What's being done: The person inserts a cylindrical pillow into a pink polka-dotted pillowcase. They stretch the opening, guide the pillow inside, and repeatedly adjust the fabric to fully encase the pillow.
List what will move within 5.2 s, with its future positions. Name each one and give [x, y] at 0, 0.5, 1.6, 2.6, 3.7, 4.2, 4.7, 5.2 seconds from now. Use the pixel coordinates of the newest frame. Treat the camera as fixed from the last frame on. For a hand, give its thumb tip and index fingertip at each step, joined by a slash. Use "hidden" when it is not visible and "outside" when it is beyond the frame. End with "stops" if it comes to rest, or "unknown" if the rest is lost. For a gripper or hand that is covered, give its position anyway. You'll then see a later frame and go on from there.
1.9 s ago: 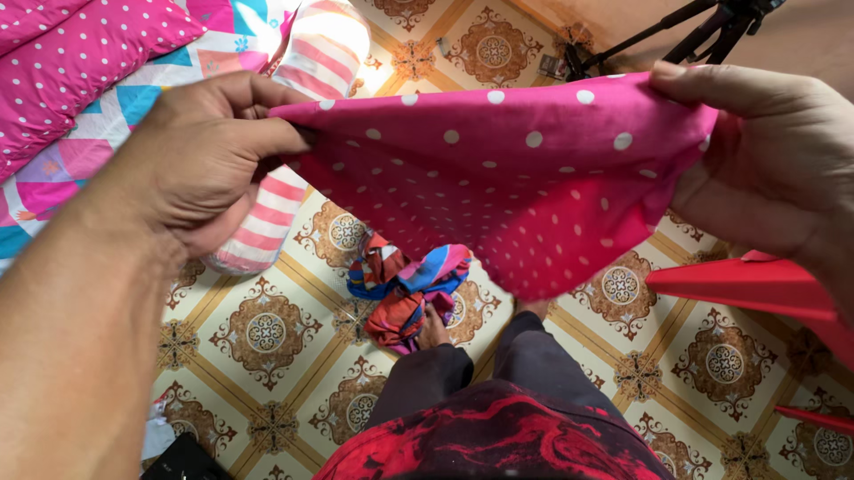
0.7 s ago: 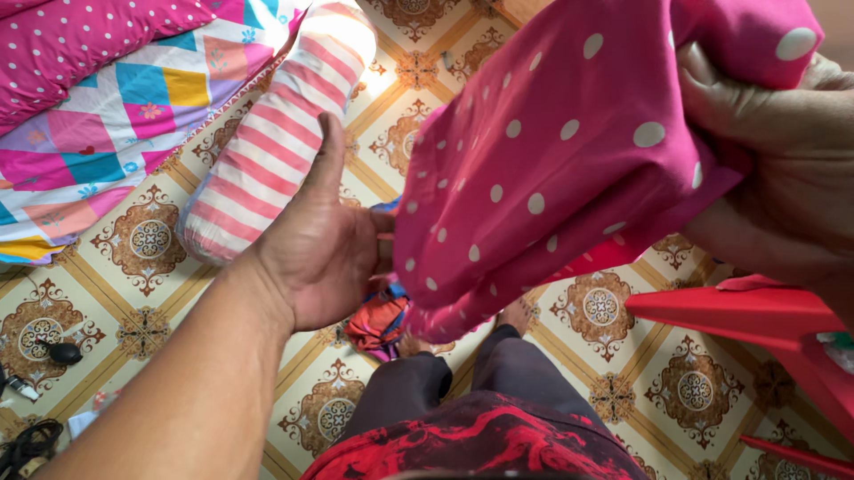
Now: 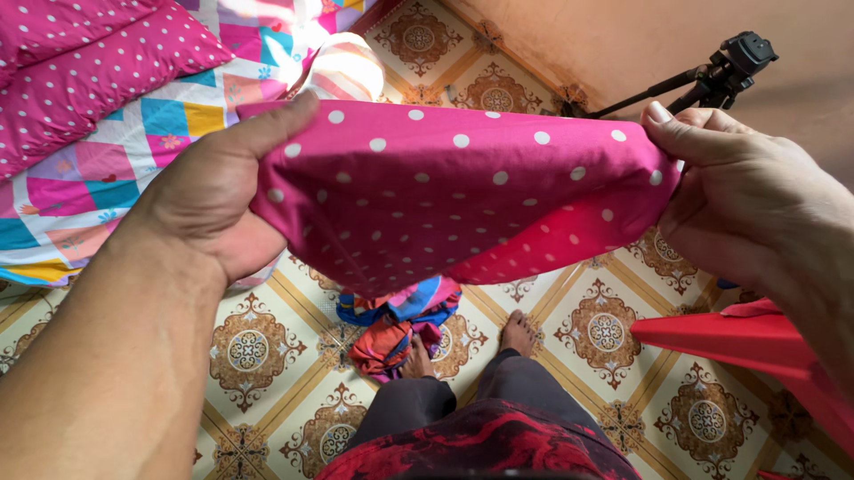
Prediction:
pink polka-dot bolster pillowcase: [460, 187] [480, 191] [479, 195] [444, 260] [454, 231] [461, 261] [460, 205] [472, 222]
left hand: [308, 98]/[341, 100] [276, 97]/[266, 138] [285, 165]/[314, 147] [412, 265]/[434, 293] [393, 177]/[455, 199] [453, 171]/[462, 210] [420, 164]/[487, 156] [459, 151]/[478, 152]
right hand: [667, 106]/[681, 125] [701, 83]/[692, 80] [684, 97]/[677, 41] [490, 314]/[468, 302] [483, 232]/[452, 177] [457, 244]/[460, 211] [503, 149]/[460, 156] [461, 276]/[448, 257]

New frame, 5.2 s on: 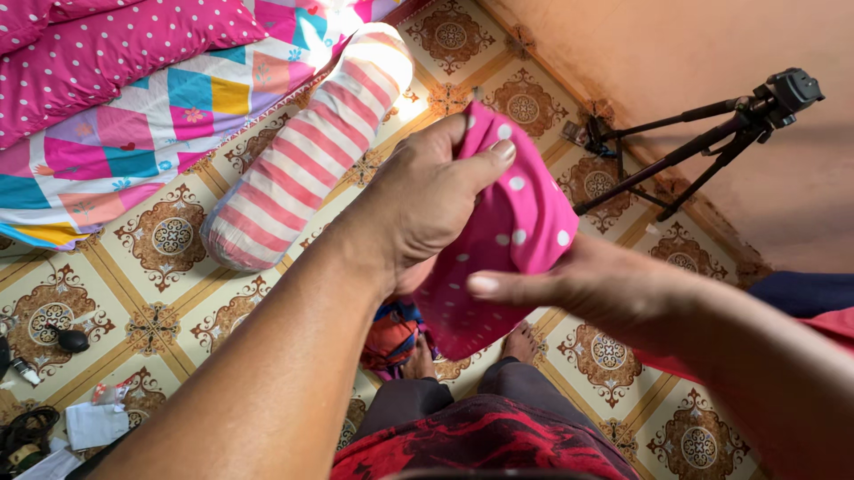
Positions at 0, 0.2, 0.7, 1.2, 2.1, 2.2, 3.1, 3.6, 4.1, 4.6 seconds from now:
pink polka-dot bolster pillowcase: [504, 220] [495, 220] [486, 196] [433, 257] [485, 214] [487, 200] [360, 54] [343, 79] [363, 51] [348, 102]
left hand: [507, 145]/[522, 148] [504, 130]/[481, 134] [463, 151]/[447, 229] [382, 70]/[401, 112] [424, 15]/[464, 98] [463, 80]/[464, 87] outside [280, 4]/[288, 37] [237, 116]/[193, 103] [329, 113]/[299, 65]
right hand: [487, 275]/[469, 252] [524, 209]/[505, 211] [542, 153]/[514, 168] [484, 241]/[487, 252] [532, 118]/[493, 142] [544, 92]/[508, 117] outside outside/[353, 20] outside outside

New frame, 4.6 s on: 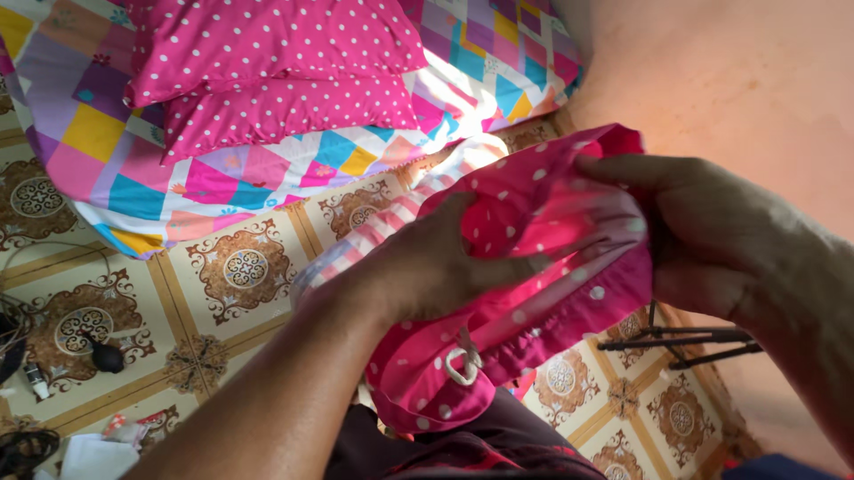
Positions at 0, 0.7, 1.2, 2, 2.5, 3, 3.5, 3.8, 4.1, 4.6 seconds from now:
pink polka-dot bolster pillowcase: [534, 260] [521, 169] [570, 132] [536, 197] [545, 180] [572, 195] [558, 227] [575, 235] [578, 221] [531, 205]
left hand: [526, 273]/[490, 199] [400, 104]/[365, 108] [456, 66]/[444, 51] [462, 121]/[462, 126] [468, 95]/[468, 81] [481, 107]/[489, 106] [480, 157]/[494, 120] [534, 164]/[546, 132] [489, 140]/[490, 140] [413, 185]/[411, 190]
right hand: [586, 159]/[557, 176] [641, 156]/[620, 154] [679, 180]/[676, 191] [618, 168]/[615, 167] [635, 187]/[619, 190] [661, 184]/[642, 177] [621, 256]/[606, 255] [634, 238]/[599, 244] [683, 229]/[628, 228] [560, 241]/[548, 228]

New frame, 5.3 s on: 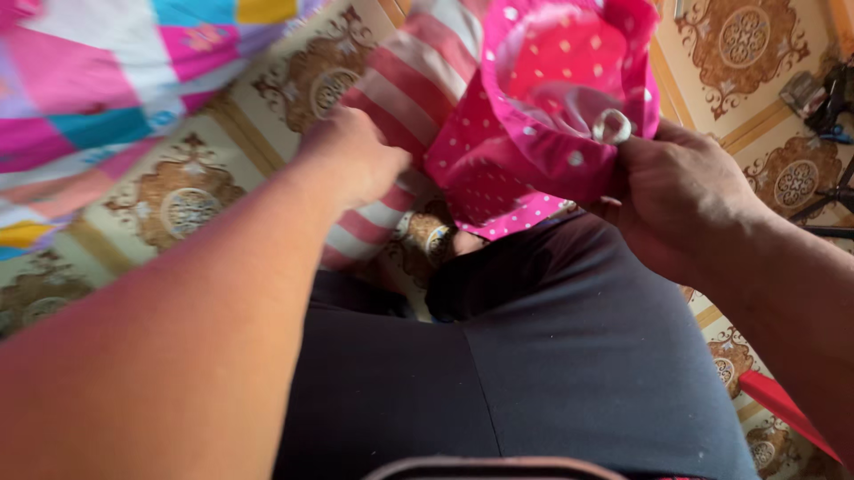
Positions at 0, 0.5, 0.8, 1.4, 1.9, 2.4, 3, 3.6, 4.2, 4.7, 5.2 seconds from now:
pink polka-dot bolster pillowcase: [547, 113] [529, 133] [525, 137] [584, 113] [643, 232] [623, 229] [608, 237] [753, 72] outside [628, 69] [630, 169]
stars-and-stripes cylindrical pillow: [400, 127] [368, 161] [356, 173] [356, 154] [446, 280] [424, 232] [372, 234] [445, 266] [489, 276] [408, 265] [389, 291]
left hand: [402, 162]/[369, 157] [392, 184]/[300, 111] [339, 159]/[320, 140] [335, 31]/[303, 46] [405, 255]/[386, 249] [360, 106]/[333, 109] [335, 157]/[336, 154] [354, 284]/[385, 249] [367, 328]/[381, 318] [361, 225]/[354, 120] [347, 294]/[377, 174]
right hand: [607, 131]/[586, 121] [583, 144]/[559, 136] [587, 146]/[566, 148] [667, 122]/[636, 103] [615, 120]/[582, 161] [549, 168]/[522, 186] [656, 130]/[613, 146] outside outside [567, 122]/[529, 141] [663, 72]/[637, 99]

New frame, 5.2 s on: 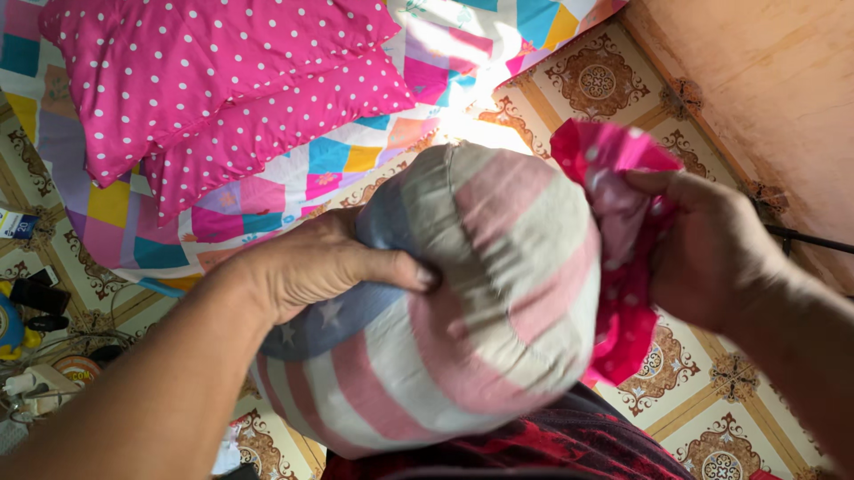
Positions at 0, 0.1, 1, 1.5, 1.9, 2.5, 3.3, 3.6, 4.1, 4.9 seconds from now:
pink polka-dot bolster pillowcase: [617, 233] [613, 173] [523, 162] [559, 167] [549, 192] [628, 196] [626, 207] [510, 175] [492, 170] [547, 134]
stars-and-stripes cylindrical pillow: [440, 300] [460, 339] [512, 344] [473, 318] [467, 336] [462, 308] [445, 275] [424, 330] [409, 298] [489, 254]
left hand: [419, 289]/[436, 219] [403, 333]/[438, 291] [526, 263]/[545, 226] [457, 211]/[479, 239] [467, 298]/[482, 310] [369, 254]/[409, 218] [448, 223]/[440, 206] [477, 233]/[459, 221] [443, 156]/[420, 128] [465, 211]/[475, 153]
right hand: [634, 171]/[618, 186] [656, 159]/[635, 153] [627, 174]/[596, 207] [618, 200]/[629, 249] [574, 246]/[576, 262] [644, 210]/[636, 276] [584, 159]/[598, 250] [479, 194]/[479, 255] [527, 219]/[514, 219] [586, 226]/[580, 219]

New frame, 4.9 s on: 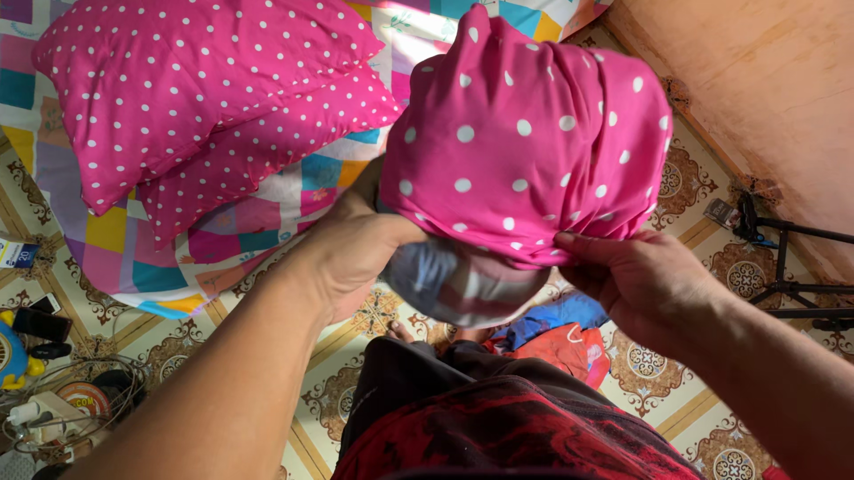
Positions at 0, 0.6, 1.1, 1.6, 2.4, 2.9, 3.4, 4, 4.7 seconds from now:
pink polka-dot bolster pillowcase: [527, 144] [559, 162] [545, 159] [540, 186] [476, 290] [459, 300] [449, 306] [386, 293] [389, 282]
stars-and-stripes cylindrical pillow: [470, 267] [485, 279] [495, 283] [496, 313] hidden hidden hidden hidden hidden
left hand: [444, 224]/[454, 166] [427, 171]/[429, 189] [427, 205]/[426, 205] [429, 183]/[450, 211] [369, 233]/[386, 248] [378, 249]/[388, 220] [349, 238]/[377, 248] [309, 155]/[339, 145] [232, 187]/[279, 213]
right hand: [573, 233]/[567, 226] [591, 254]/[586, 253] [619, 236]/[612, 231] [609, 240]/[599, 236] [538, 344]/[513, 318] [562, 306]/[546, 299] [520, 260]/[500, 262] [486, 303]/[462, 298] [495, 241]/[479, 254]

